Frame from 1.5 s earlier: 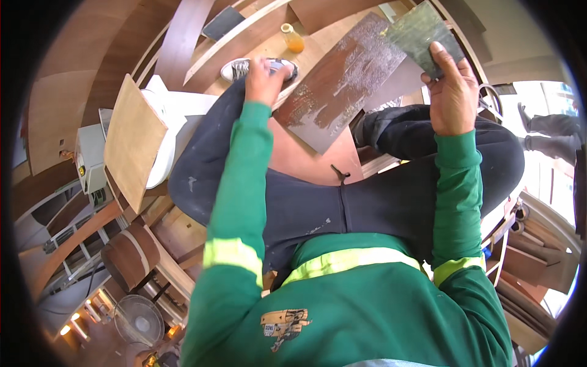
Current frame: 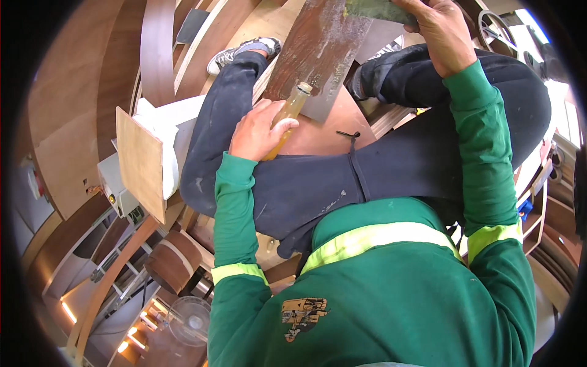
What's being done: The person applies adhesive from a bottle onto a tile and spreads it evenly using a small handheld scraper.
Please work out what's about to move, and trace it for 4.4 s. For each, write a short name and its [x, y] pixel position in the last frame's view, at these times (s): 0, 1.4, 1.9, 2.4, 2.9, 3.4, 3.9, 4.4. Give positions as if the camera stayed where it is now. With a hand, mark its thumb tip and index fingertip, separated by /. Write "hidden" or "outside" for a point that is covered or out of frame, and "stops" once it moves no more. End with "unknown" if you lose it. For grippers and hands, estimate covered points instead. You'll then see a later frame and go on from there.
flat dark green scraper: [378, 9] [343, 68] [342, 73] [340, 76] stops
right hand: outside [350, 62]/[351, 57] [349, 65]/[350, 61] [348, 68]/[350, 64] stops

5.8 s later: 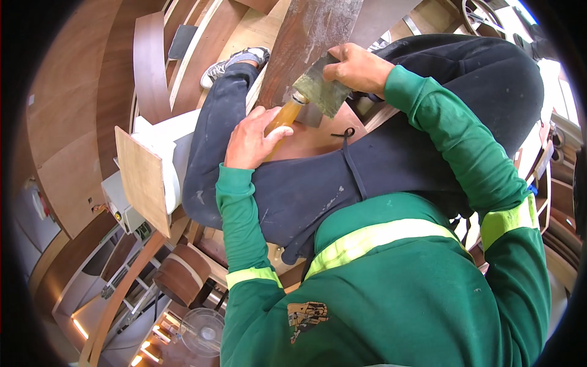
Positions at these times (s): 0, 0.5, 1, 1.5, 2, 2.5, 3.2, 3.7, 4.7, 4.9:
small bottle of amber adhesive: [283, 119] [252, 103] [232, 23] [254, 33] [271, 21] [301, 21] [253, 25] [243, 26] stops
flat dark green scraper: [323, 86] [327, 88] [328, 81] [336, 71] [336, 66] [335, 64] [336, 59] [320, 45] [311, 72] [295, 102]
brown wood-grain laminate tile: [314, 44] [314, 44] [314, 44] [314, 44] [314, 44] [314, 44] [314, 44] [294, 49] [282, 57] [283, 57]
left hand: [291, 131]/[278, 108] [264, 110]/[245, 91] [240, 20]/[219, 20] [263, 30]/[243, 31] [268, 35]/[261, 25] [299, 35]/[290, 15] [269, 28]/[240, 33] [276, 106]/[286, 120] [264, 87]/[281, 68] [264, 87]/[283, 70]
right hand: [327, 73]/[328, 68] [328, 77]/[331, 74] [333, 66]/[336, 60] [339, 60]/[344, 60] [337, 56]/[348, 54] [335, 56]/[346, 54] [338, 52]/[349, 50] [334, 39]/[330, 39] [318, 66]/[322, 63] [299, 95]/[306, 88]

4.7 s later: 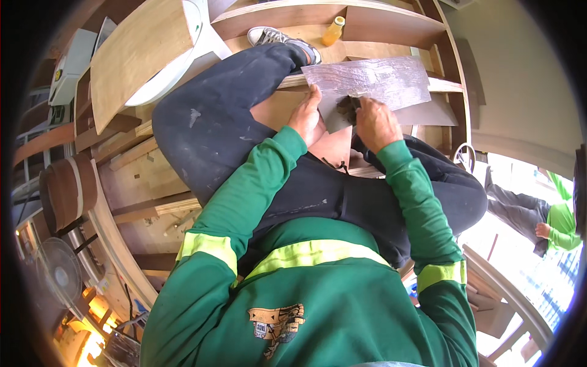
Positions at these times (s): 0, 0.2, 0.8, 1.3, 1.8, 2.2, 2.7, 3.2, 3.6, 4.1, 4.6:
flat dark green scraper: [352, 107] [329, 115] [326, 100] [342, 104] [356, 91] [329, 109] [338, 93] [353, 91] [337, 108] [373, 117] [365, 101]
left hand: [315, 85]/[333, 85] [312, 84]/[330, 87] [303, 78]/[329, 78] [317, 79]/[338, 80] [301, 69]/[338, 71] [308, 72]/[340, 75] [316, 75]/[342, 76] [315, 72]/[343, 76] [306, 71]/[338, 75] [293, 70]/[326, 74] [290, 74]/[328, 78]
right hand: [361, 109]/[364, 109] [340, 114]/[346, 114] [343, 109]/[335, 99] [347, 101]/[354, 100] [360, 86]/[374, 91] [343, 110]/[344, 107] [344, 84]/[352, 89] [361, 90]/[366, 91] [360, 114]/[344, 106] [392, 123]/[379, 112] [379, 104]/[374, 96]

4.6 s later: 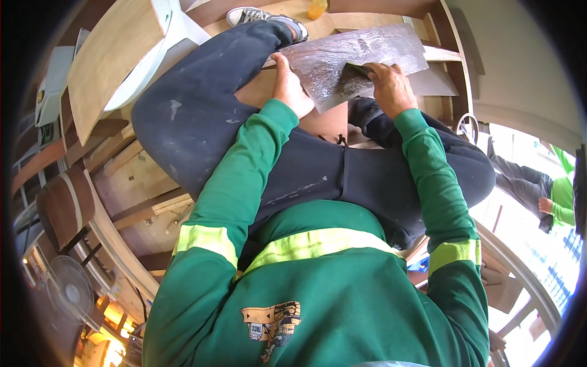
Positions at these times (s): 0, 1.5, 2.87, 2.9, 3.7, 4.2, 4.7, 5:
flat dark green scraper: [359, 72] [343, 78] [349, 82] [347, 82] [371, 97] [345, 97] [371, 94] [387, 96]
left hand: [274, 51]/[317, 51] [275, 42]/[315, 43] [273, 47]/[319, 51] [276, 48]/[320, 52] [293, 43]/[309, 50] [286, 44]/[315, 50] stops
right hand: [375, 75]/[368, 66] [364, 94]/[347, 79] [371, 103]/[358, 83] [366, 106]/[353, 86] [396, 114]/[380, 101] [365, 109]/[357, 99] [383, 116]/[375, 101] [406, 108]/[395, 94]

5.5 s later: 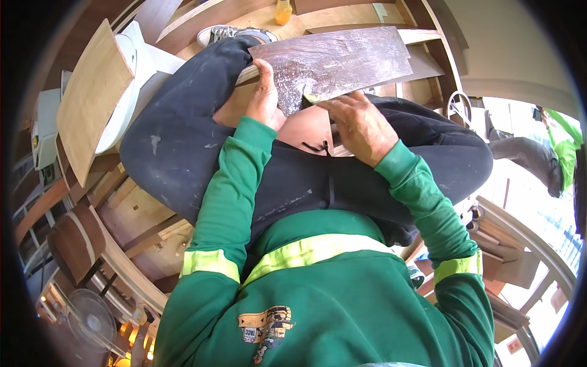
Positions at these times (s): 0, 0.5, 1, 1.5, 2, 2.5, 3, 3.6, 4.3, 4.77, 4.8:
flat dark green scraper: [316, 100] [373, 68] [310, 83] [364, 38] [339, 61] [368, 44] [357, 47] [351, 51] [363, 53] [344, 68] [342, 70]
brown wood-grain laminate tile: [334, 65] [330, 63] [331, 58] [324, 61] [325, 64] stops
left hand: [254, 59]/[287, 60] [251, 55]/[278, 52] [257, 57]/[267, 63] [258, 52]/[276, 57] [257, 56]/[272, 61] [258, 54]/[272, 60] [267, 52]/[271, 59] [264, 56]/[269, 63] [263, 55]/[261, 59] [263, 53]/[264, 64] [264, 52]/[264, 63]
right hand: [338, 120]/[323, 105] [384, 69]/[384, 66] [326, 96]/[320, 87] [373, 37]/[371, 28] [347, 57]/[345, 45] [375, 46]/[381, 39] [365, 42]/[371, 41] [359, 43]/[360, 35] [364, 50]/[371, 53] [350, 62]/[355, 55] [350, 64]/[354, 57]

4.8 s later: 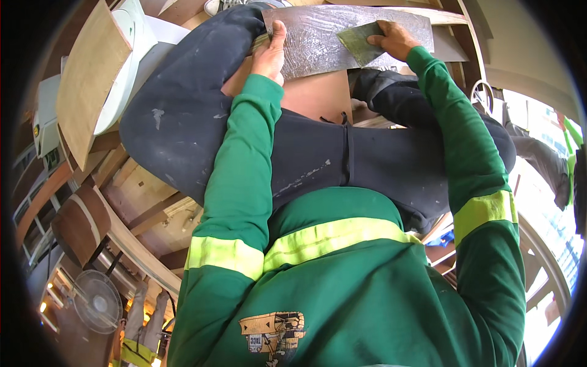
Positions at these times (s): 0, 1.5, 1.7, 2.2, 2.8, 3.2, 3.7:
flat dark green scraper: [362, 43] [356, 60] [341, 71] [324, 75] [316, 87] [339, 61] [512, 68]
brown wood-grain laminate tile: [345, 39] [349, 38] [351, 37] [351, 39] [351, 42] [344, 41] outside
left hand: [278, 20]/[278, 33] [267, 13]/[264, 36] [270, 11]/[267, 36] [276, 14]/[271, 37] [274, 15]/[270, 37] [269, 16]/[273, 30] outside
right hand: [371, 37]/[375, 30] [381, 83]/[364, 61] [362, 92]/[344, 72] [342, 96]/[324, 77] [335, 107]/[319, 89] [363, 83]/[346, 67] [519, 89]/[519, 80]

